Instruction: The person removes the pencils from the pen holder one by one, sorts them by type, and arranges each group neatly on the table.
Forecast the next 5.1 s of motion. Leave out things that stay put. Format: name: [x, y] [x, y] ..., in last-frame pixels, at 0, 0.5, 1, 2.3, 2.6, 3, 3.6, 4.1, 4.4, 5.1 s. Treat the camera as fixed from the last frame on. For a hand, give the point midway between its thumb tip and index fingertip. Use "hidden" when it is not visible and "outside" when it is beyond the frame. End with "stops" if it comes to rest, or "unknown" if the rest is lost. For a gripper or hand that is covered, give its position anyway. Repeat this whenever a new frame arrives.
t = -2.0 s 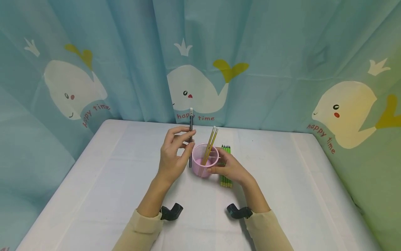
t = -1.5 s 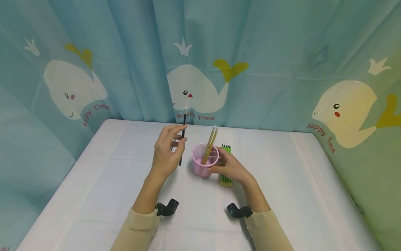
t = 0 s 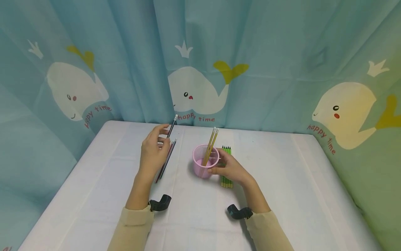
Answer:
dark striped pencil with white eraser: [167, 140] [163, 143] [162, 150] [163, 159] [162, 160] [161, 161] stops
left hand: [167, 131] [163, 136] [164, 141] [164, 151] [163, 152] [162, 152] [164, 152] [166, 147] [173, 140] [211, 156]

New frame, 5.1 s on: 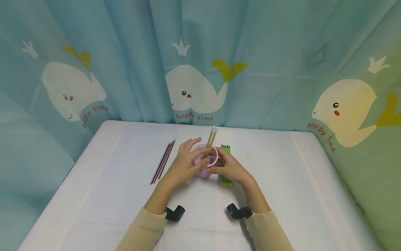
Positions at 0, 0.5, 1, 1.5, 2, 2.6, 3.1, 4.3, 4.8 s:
yellow pencil with white eraser: [208, 144] [198, 144] [195, 147] [194, 148] [192, 147] [193, 148] [192, 148] [189, 145] [189, 146]
yellow pencil with white eraser: [211, 146] [200, 144] [197, 147] stops
left hand: [209, 155] [205, 152] [199, 149] [195, 147] [192, 144] [188, 144] [190, 141] stops

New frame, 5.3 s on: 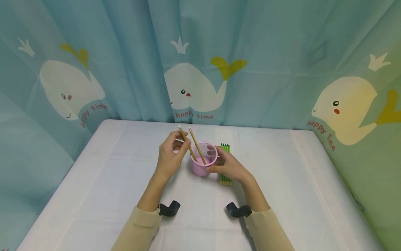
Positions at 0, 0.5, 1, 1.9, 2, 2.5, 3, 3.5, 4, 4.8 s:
yellow pencil with white eraser: [188, 144] [188, 145] [188, 144] [176, 138] [174, 137] [165, 135] [159, 140] [154, 145] [156, 158] [160, 158]
left hand: [188, 139] [189, 139] [187, 138] [173, 131] [171, 130] [161, 127] [160, 126] [157, 133] [160, 148] [164, 147]

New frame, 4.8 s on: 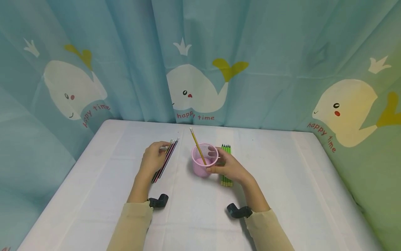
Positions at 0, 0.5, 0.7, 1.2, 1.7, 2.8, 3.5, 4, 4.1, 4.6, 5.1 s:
yellow pencil with white eraser: [199, 146] [199, 146] [199, 146] [199, 146] [198, 146] [198, 145] [196, 141] [192, 139] [191, 139] [185, 141] [181, 139]
left hand: [166, 148] [178, 140] [184, 142] [199, 147] [198, 147] [201, 147] [198, 142] [193, 139] [192, 139] [188, 139] [181, 137]

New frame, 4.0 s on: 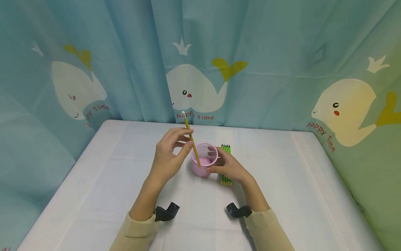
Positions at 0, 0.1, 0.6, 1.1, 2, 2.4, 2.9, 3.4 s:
yellow pencil with white eraser: [192, 139] [190, 139] [184, 141] [181, 138] [166, 138] [161, 142] [159, 147] [159, 152]
left hand: [192, 138] [192, 138] [187, 138] [181, 136] [166, 130] [164, 133] [161, 137] [161, 143]

